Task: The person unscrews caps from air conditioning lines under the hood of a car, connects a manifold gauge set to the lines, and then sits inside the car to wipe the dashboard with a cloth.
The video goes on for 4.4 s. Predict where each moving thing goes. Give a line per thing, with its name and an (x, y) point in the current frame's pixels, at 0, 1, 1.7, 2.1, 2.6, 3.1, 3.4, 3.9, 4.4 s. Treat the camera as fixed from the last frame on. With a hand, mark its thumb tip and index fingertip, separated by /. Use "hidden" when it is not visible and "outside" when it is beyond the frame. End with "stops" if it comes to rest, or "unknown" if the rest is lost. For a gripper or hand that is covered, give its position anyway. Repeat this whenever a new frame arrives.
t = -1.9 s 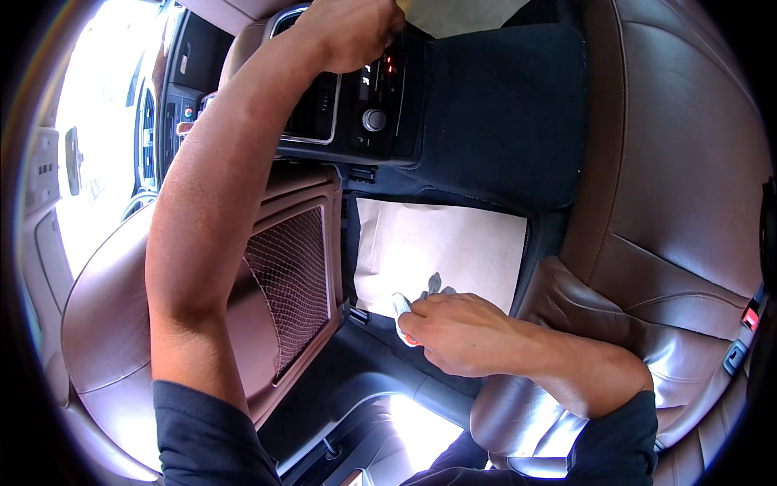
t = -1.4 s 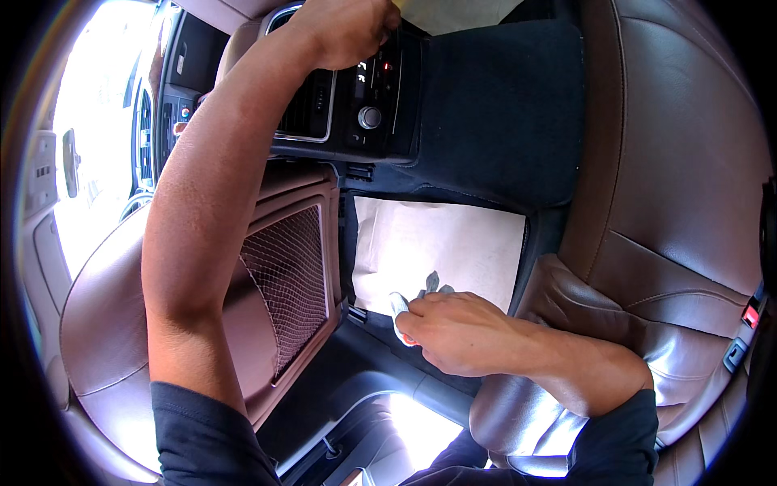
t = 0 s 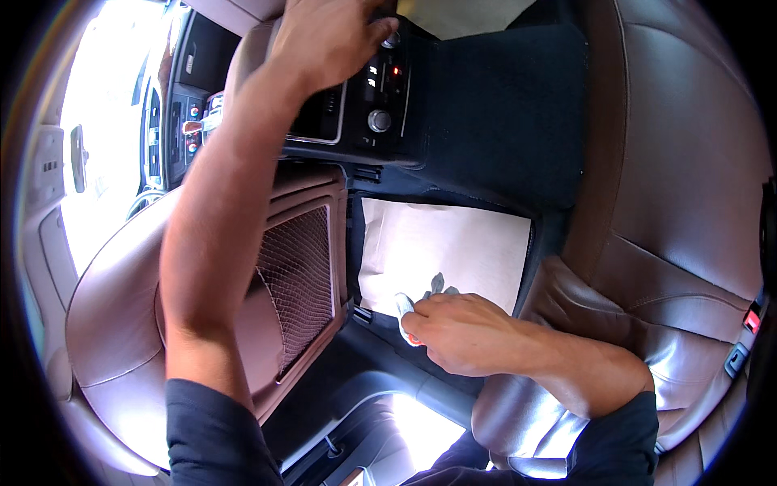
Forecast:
white work glove: (415, 309) (419, 307) (477, 267) (513, 210) (510, 267) (498, 295) (479, 313) (484, 310) (479, 346)
left hand: (378, 22)/outside (333, 73)/(278, 45) (359, 377)/(296, 351) outside (199, 469)/(195, 466) (204, 476)/(200, 475) (213, 481)/outside outside/(229, 485) outside
right hand: (437, 341)/(417, 327) (441, 340)/(432, 322) (487, 247)/(463, 231) (529, 221)/(515, 199) (532, 267)/(524, 244) (517, 299)/(511, 283) (500, 326)/(499, 319) (504, 328)/(503, 322) (477, 362)/(477, 355)

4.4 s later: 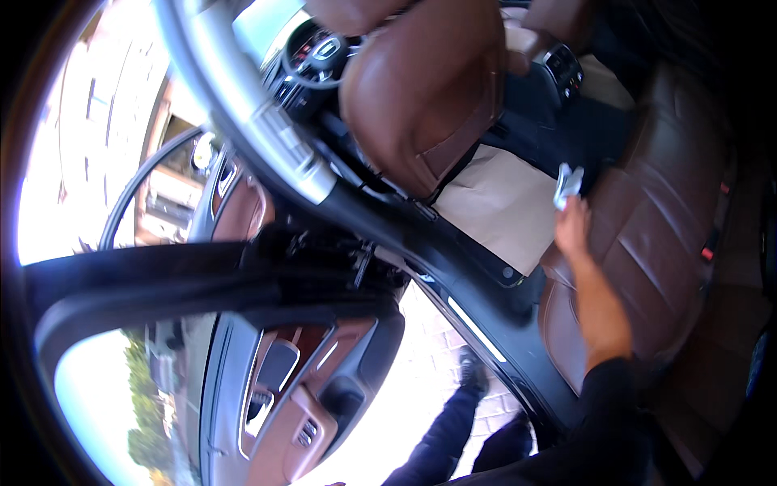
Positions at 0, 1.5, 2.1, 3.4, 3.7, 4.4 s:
white work glove: (567, 186) outside hidden (461, 453) (479, 445) (456, 387)
black rear car door: (237, 371) (342, 474) (584, 319) stops
black front car door: (194, 200) (194, 200) (194, 200) (194, 200) (156, 246) (231, 207)
left hand: (384, 453)/(375, 443) outside outside (114, 352)/(119, 344) (104, 340)/(108, 329) (100, 357)/(105, 322)
right hand: (559, 206)/(561, 197) outside outside (466, 466)/(470, 462) (485, 468)/(487, 463) (458, 402)/(463, 397)

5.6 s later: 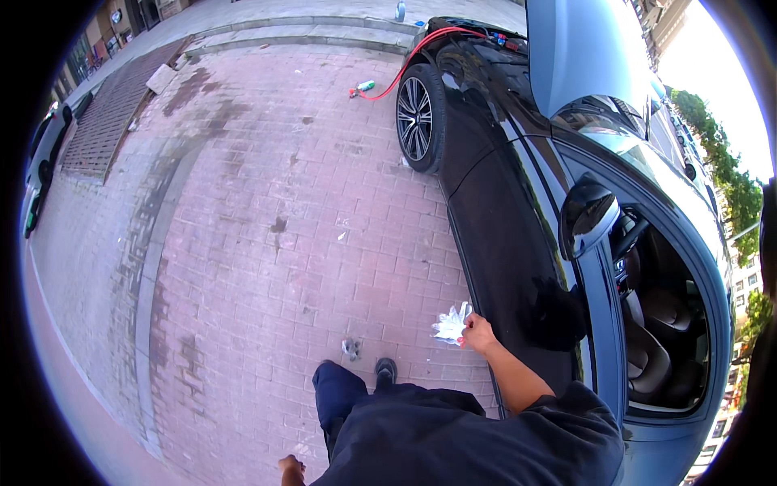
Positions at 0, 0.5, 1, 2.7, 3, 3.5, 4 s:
white work glove: (452, 324) (436, 268) (380, 151) (438, 28) (439, 29) stops
left hand: (293, 454)/(296, 455) (240, 258)/(241, 261) (243, 129)/(243, 130) (465, 19)/(459, 19) (486, 35)/(482, 36) stops
right hand: (464, 333)/(465, 331) (432, 255)/(436, 258) (379, 146)/(381, 154) (447, 34)/(450, 35) stops

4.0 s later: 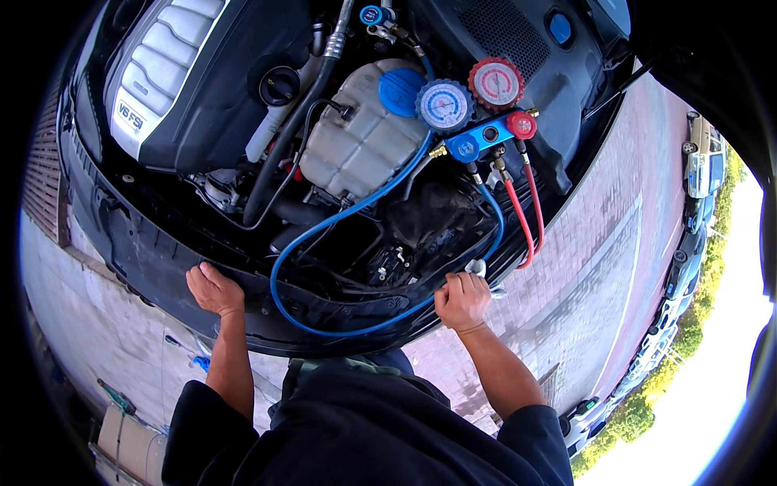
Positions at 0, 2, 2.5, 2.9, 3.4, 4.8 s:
white work glove: (482, 273) (526, 402) (584, 289) (576, 334) (559, 369) (519, 343)
left hand: (203, 263)/(209, 272) (418, 346)/(415, 349) (569, 287)/(559, 285) (588, 337)/(575, 326) (571, 372)/(558, 360) (518, 342)/(518, 344)
right hand: (447, 286)/(449, 277) (524, 391)/(521, 393) (589, 297)/(588, 290) (587, 330)/(583, 335) (563, 365)/(561, 365) (471, 339)/(477, 331)

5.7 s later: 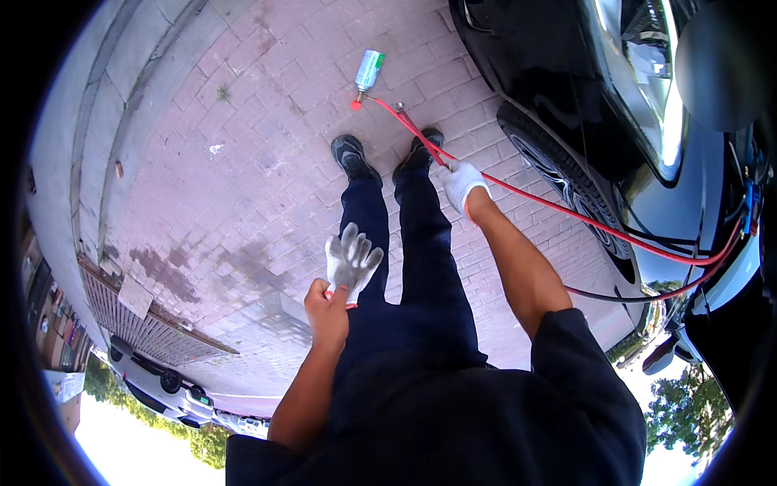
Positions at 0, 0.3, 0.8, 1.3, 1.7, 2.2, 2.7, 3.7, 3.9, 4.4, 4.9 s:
white work glove: (351, 262) (401, 244) hidden (739, 362) hidden hidden hidden hidden hidden hidden hidden
red hose with quick coupler: (452, 170) (461, 289) (598, 457) (756, 240) (706, 264) (730, 282) (736, 266) hidden hidden hidden hidden
left hand: (341, 286)/(332, 299) (365, 215)/(377, 219) unknown
right hand: (439, 170)/(442, 172) (452, 318)/(456, 301) (560, 381)/(544, 366) unknown

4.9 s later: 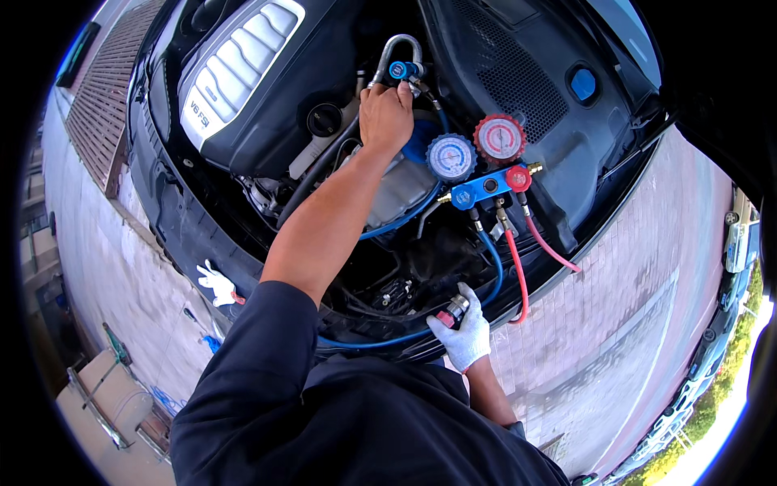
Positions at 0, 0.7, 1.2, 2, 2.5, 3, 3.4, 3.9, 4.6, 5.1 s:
red hose with quick coupler: (452, 312) (455, 328) stops
small black valve cap: hidden hidden hidden hidden hidden (392, 91) (388, 88) (379, 91) (376, 92) (393, 102)
left hand: (407, 86)/(400, 101) (406, 89)/(396, 98) (404, 89)/(391, 96) (401, 89)/(384, 97) (397, 89)/(390, 101) (399, 87)/(391, 99) (399, 92)/(391, 104) (385, 90)/(383, 102) (389, 93)/(376, 85) (404, 102)/(393, 92)
right hand: (431, 321)/(462, 287) (432, 338)/(462, 303) stops

